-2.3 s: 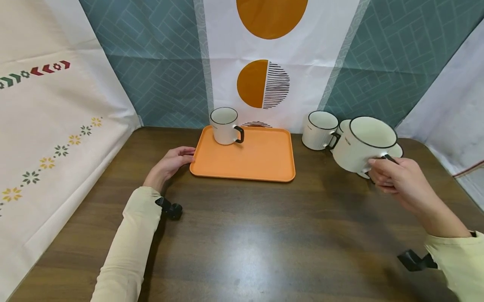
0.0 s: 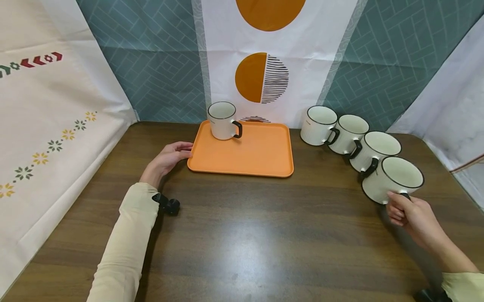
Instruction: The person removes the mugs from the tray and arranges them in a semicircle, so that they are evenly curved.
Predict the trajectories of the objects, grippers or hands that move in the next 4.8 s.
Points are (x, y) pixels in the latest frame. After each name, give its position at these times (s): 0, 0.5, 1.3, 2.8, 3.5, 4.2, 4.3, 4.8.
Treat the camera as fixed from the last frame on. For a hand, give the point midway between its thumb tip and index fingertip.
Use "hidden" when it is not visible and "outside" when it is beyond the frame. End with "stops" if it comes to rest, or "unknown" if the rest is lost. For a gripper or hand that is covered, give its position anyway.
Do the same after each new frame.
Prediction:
right hand: (394, 203) (386, 200) (384, 201) (397, 176) (303, 143) (250, 122) (244, 121) (231, 132)

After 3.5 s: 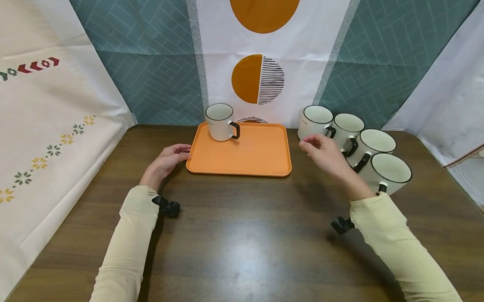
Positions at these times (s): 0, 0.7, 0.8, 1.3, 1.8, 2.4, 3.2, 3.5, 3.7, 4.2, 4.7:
white mug with black rim and handle: (219, 122) (219, 122) (219, 122) (225, 125) (228, 130) (235, 134) (272, 131) (285, 134) (292, 140) (315, 162) (337, 173)
right hand: (299, 142) (247, 122) (242, 122) (229, 133) (233, 136) (241, 139) (279, 142) (292, 147) (301, 155) (328, 179) (351, 192)

